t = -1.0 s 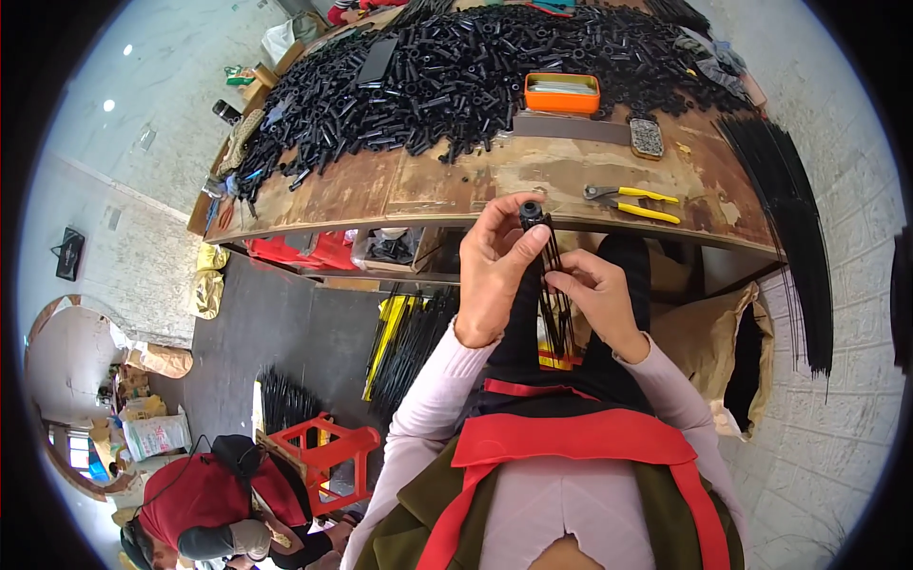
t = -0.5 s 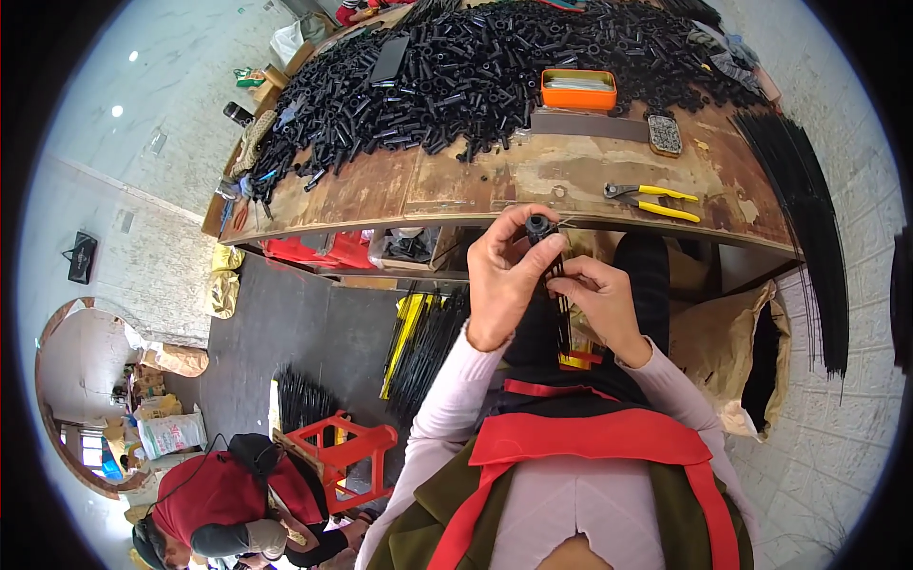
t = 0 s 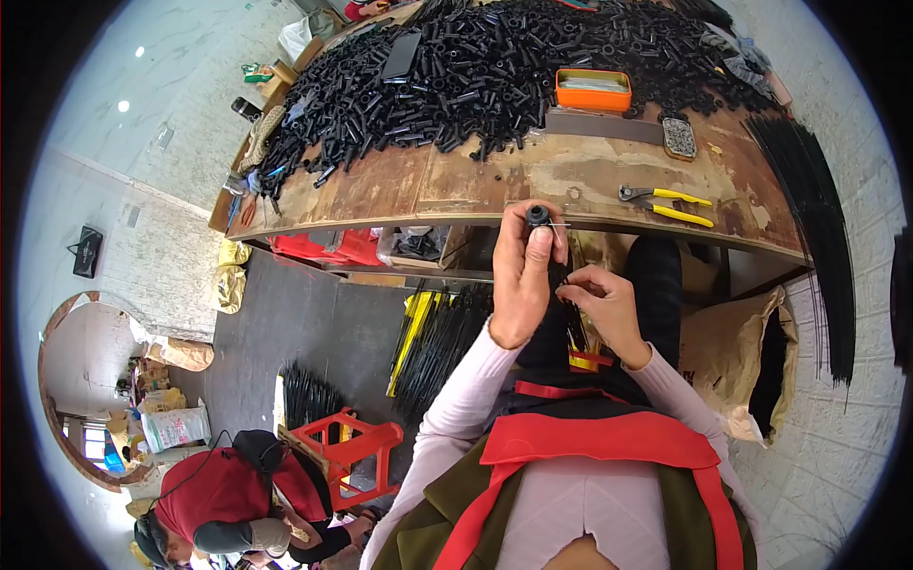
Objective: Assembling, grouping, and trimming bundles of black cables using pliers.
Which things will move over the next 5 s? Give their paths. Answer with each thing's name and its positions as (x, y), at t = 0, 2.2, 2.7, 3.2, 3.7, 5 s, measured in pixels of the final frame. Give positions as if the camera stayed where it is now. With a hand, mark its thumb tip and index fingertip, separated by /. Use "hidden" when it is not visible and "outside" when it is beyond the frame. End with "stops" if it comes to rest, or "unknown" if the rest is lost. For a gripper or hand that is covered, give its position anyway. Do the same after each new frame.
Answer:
black rib bundle with plastic hub: (565, 288) (570, 330) (591, 356) (590, 325) (588, 318) (581, 284)
yellow-handled pliers: (665, 204) (633, 313) (650, 378) (647, 353) (651, 321) (684, 212)
left hand: (547, 227)/(553, 211) (586, 317)/(596, 273) (610, 372)/(630, 325) (606, 318)/(627, 292) (617, 312)/(634, 283) (585, 263)/(596, 222)
right hand: (562, 290)/(564, 287) (652, 300)/(628, 261) (641, 413)/(636, 376) (657, 383)/(646, 362) (670, 359)/(662, 329) (691, 223)/(695, 206)

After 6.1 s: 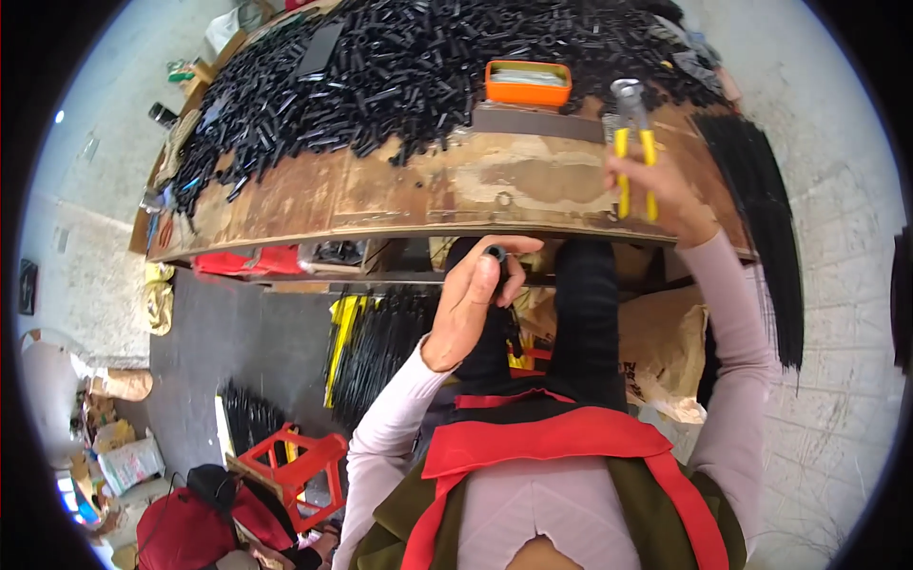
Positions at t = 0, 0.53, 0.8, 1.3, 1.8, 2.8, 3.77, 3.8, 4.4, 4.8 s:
black rib bundle with plastic hub: (505, 299) (521, 334) (515, 339) (516, 338) (513, 341) (512, 336) (521, 328) (523, 328) (524, 330) (514, 299)
yellow-handled pliers: (633, 145) (621, 230) (604, 238) (622, 263) (615, 283) (614, 287) (593, 324) (597, 325) (611, 325) (581, 286)
left hand: (493, 257)/(533, 246) (518, 297)/(555, 253) (509, 288)/(546, 249) (499, 281)/(553, 262) (498, 289)/(553, 266) (505, 287)/(556, 258) (513, 273)/(546, 297) (515, 274)/(547, 298) (515, 278)/(549, 302) (491, 245)/(532, 244)
right hand: (616, 158)/(609, 161) (571, 276)/(567, 258) (567, 275)/(556, 264) (556, 298)/(558, 278) (550, 313)/(553, 294) (546, 308)/(551, 292) (593, 334)/(573, 313) (596, 333)/(575, 313) (607, 348)/(592, 332) (582, 309)/(575, 292)

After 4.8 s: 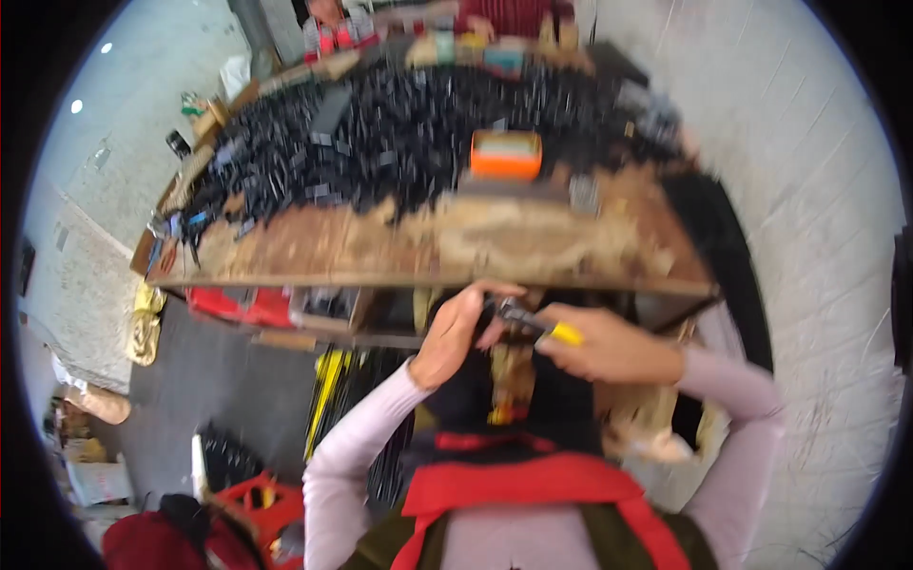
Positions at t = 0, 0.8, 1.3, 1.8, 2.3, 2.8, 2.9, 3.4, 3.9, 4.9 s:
black rib bundle with plastic hub: (488, 335) (336, 391) hidden hidden hidden hidden hidden hidden hidden hidden
yellow-handled pliers: (548, 328) (567, 244) (583, 258) stops
left hand: (469, 287)/(503, 291) (346, 337)/(349, 338) (403, 411)/(403, 404) (295, 266)/(319, 247) (635, 504)/(707, 464) outside (632, 478)/(670, 482) (489, 378)/(507, 372) (517, 396)/(536, 380) (561, 521)/(549, 541)
right hand: (547, 344)/(542, 333) (572, 274)/(564, 259) (565, 300)/(553, 290) (594, 329)/(586, 317) (601, 353)/(597, 342) (621, 347)/(619, 340) (646, 326)/(643, 319) (734, 253)/(736, 249) (734, 247)/(731, 252) (736, 217)/(740, 219)

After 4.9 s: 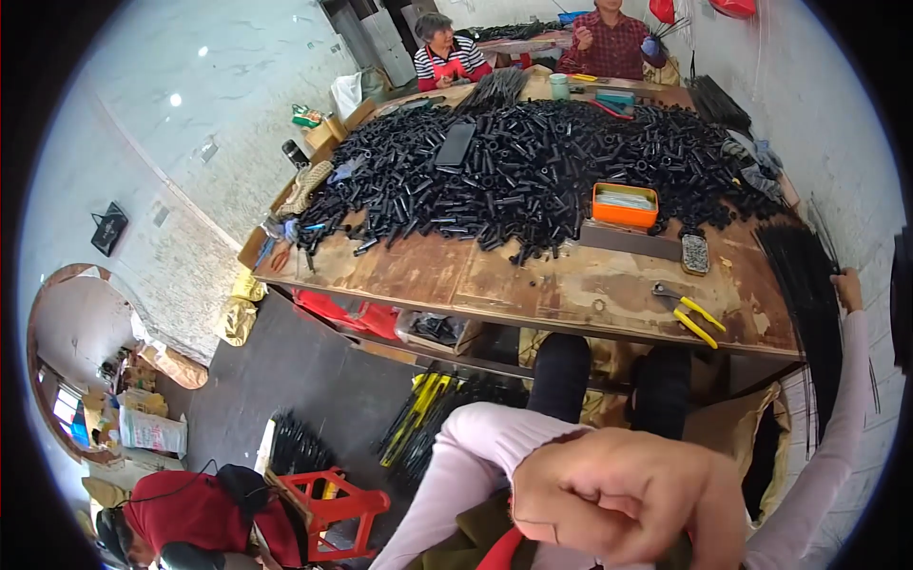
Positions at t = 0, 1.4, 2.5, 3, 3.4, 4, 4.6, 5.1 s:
bundle of thin black ribs: (845, 292) (638, 253) (612, 268) (609, 263) (640, 307) (647, 298) (668, 270) (668, 261)
left hand: (616, 556)/(601, 569) (633, 280)/(650, 287) (607, 267)/(618, 278) (611, 275)/(627, 283) (625, 293)/(665, 302) (648, 313)/(671, 314) (655, 293)/(685, 302) (628, 240)/(680, 268)
right hand: (839, 274)/(843, 275) (648, 214)/(633, 214) (628, 223)/(632, 231) (647, 183)/(658, 223) (647, 147)/(617, 155) (680, 225)/(638, 212) (683, 232)/(648, 223) (665, 227)/(644, 214)

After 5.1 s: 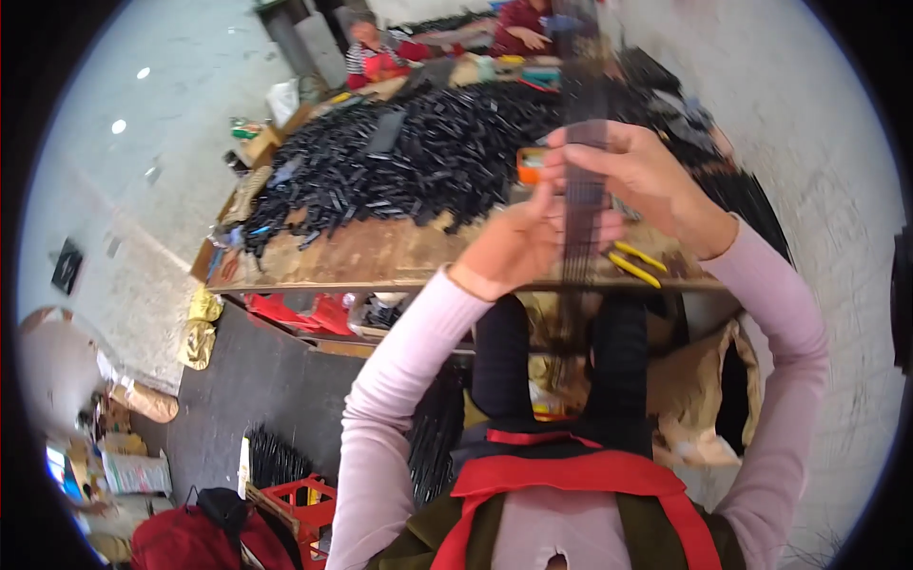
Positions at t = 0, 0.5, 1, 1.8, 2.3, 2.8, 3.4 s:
bundle of thin black ribs: (582, 192) (545, 252) (549, 241) (549, 225) (545, 242) stops
left hand: (541, 181)/(597, 202) (521, 177)/(544, 185) (536, 232)/(541, 220) (558, 239)/(563, 216) (557, 225)/(560, 202) (543, 206)/(547, 192) (540, 208)/(543, 195)
right hand: (572, 158)/(553, 154) (541, 286)/(532, 283) (537, 290)/(531, 280) (552, 165)/(555, 166) (558, 154)/(558, 154) (599, 211)/(569, 186) (595, 232)/(552, 190)

